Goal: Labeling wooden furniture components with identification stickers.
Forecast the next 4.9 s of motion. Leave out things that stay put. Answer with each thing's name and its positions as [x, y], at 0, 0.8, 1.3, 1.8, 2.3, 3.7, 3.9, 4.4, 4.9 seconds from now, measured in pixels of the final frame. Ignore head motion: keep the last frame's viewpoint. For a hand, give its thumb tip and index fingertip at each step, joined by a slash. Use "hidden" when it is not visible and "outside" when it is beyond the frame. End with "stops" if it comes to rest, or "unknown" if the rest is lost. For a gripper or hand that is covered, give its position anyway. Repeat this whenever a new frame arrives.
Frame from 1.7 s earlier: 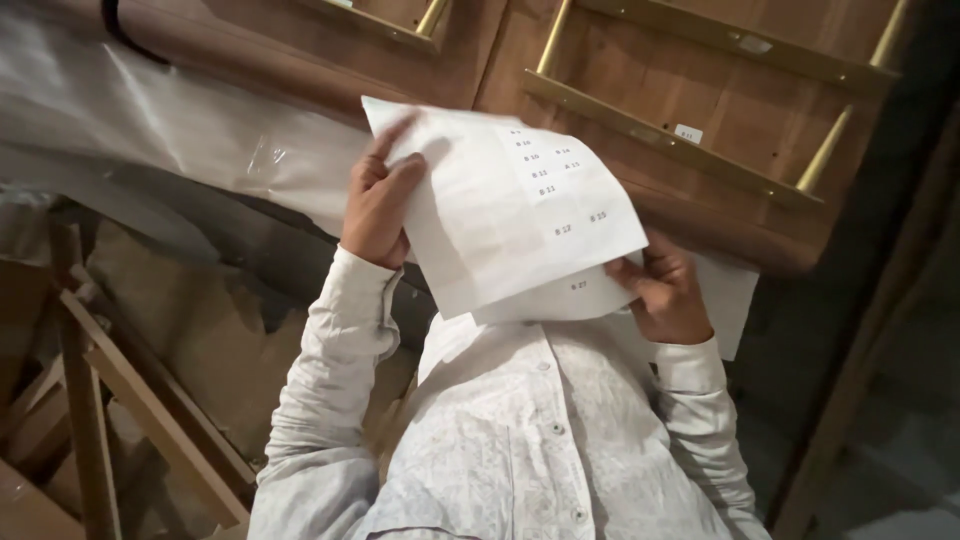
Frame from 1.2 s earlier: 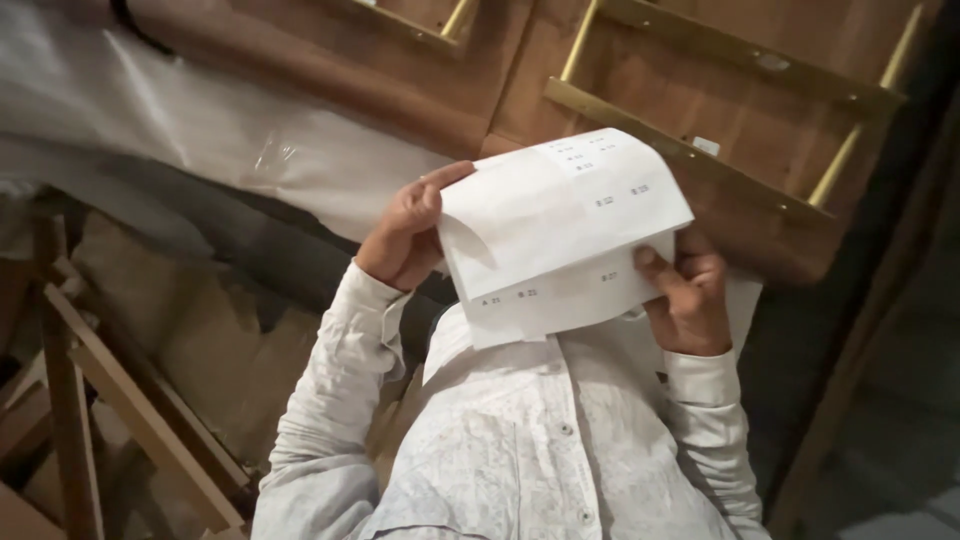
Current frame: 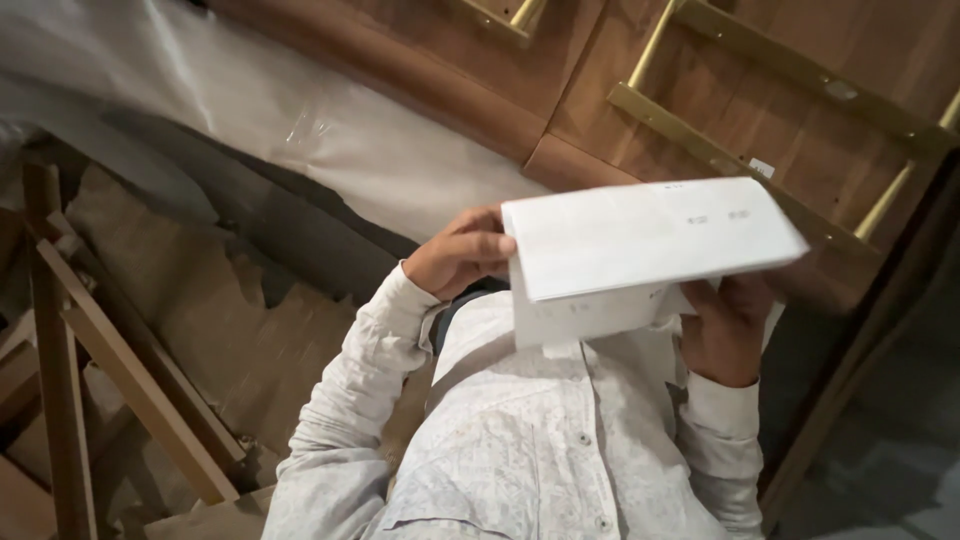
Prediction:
stack of white sticker sheets: [645, 237] [459, 86] [484, 128] [560, 174] [603, 167] [651, 283] [681, 278] [693, 238] [757, 281]
partly used white sticker sheet: [600, 315] [593, 251] [671, 283] [754, 361] [776, 326] [792, 292] hidden hidden hidden
left hand: [504, 244]/[544, 215] [376, 114]/[402, 85] [415, 126]/[452, 107] [508, 219]/[520, 194] [526, 201]/[526, 141] [579, 241]/[554, 182] [613, 245]/[566, 153] [638, 197]/[560, 63] [636, 220]/[586, 107]
right hand: [688, 275]/[704, 235] [654, 300]/[663, 286] [733, 315]/[721, 315] [770, 313]/[780, 281] [800, 364]/[813, 341] [764, 340]/[781, 308] [746, 337]/[779, 292] [792, 353]/[805, 326] outside/[941, 303]

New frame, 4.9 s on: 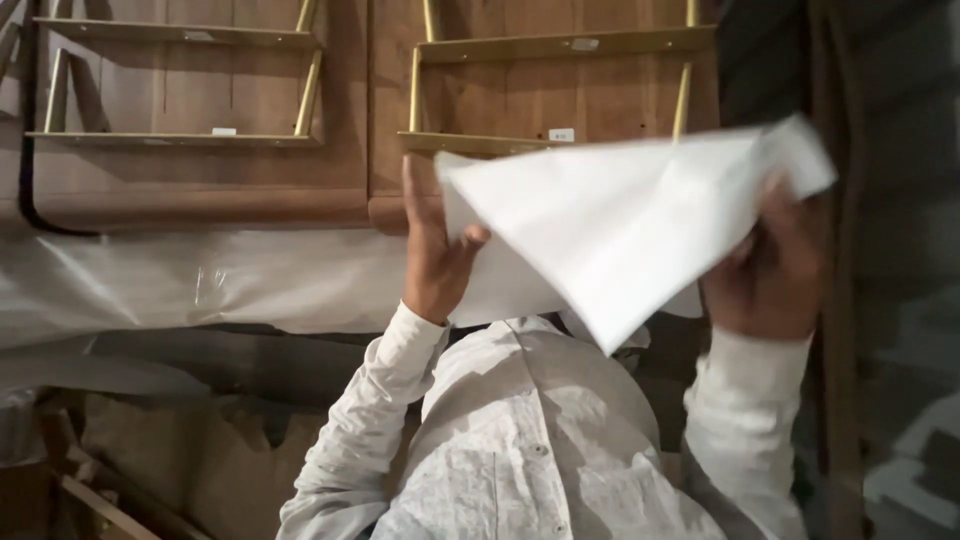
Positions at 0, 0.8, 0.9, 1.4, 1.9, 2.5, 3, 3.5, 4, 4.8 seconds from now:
stack of white sticker sheets: [600, 233] [549, 223] [553, 223] [584, 220] [562, 212] [562, 218] [554, 209] [553, 208] [584, 206] [568, 232]
left hand: [491, 228]/[409, 160] [524, 242]/[462, 172] [529, 244]/[453, 166] [504, 241]/[455, 177] [504, 233]/[498, 203] [508, 213]/[510, 207] [505, 207]/[502, 197] [509, 210]/[508, 200] [494, 212]/[514, 219] [502, 252]/[514, 230]
right hand: [802, 189]/[744, 178] [621, 302]/[647, 270] [632, 298]/[653, 279] [730, 197]/[712, 198] [675, 253]/[710, 211] [617, 306]/[643, 277] [613, 313]/[648, 289] [613, 308]/[647, 286] [794, 183]/[786, 152] [672, 255]/[624, 246]

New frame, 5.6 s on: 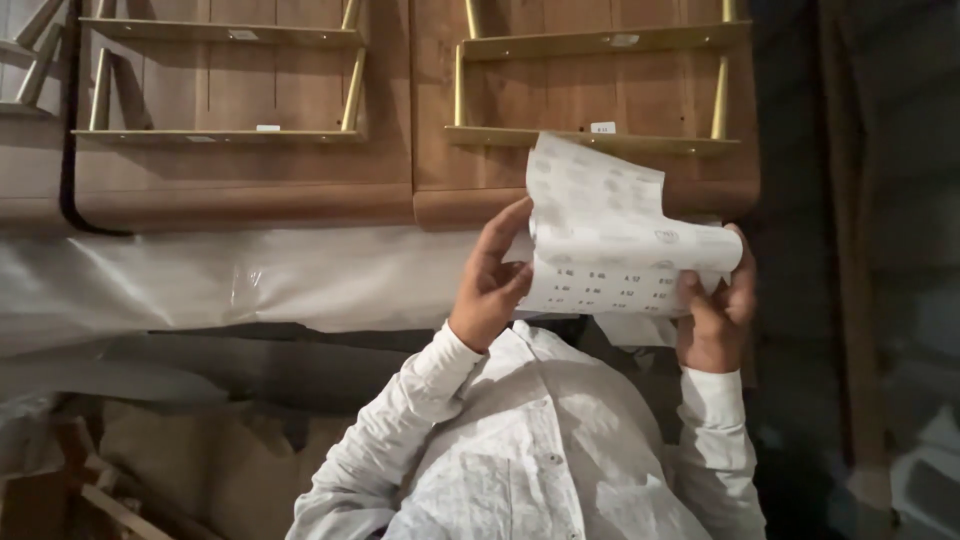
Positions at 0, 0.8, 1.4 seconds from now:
stack of white sticker sheets: [615, 247] [600, 282] [612, 295]
left hand: [532, 266]/[525, 205] [523, 276]/[515, 251] [578, 304]/[578, 294]
right hand: [683, 277]/[727, 229] [668, 268]/[693, 245] [695, 284]/[694, 263]

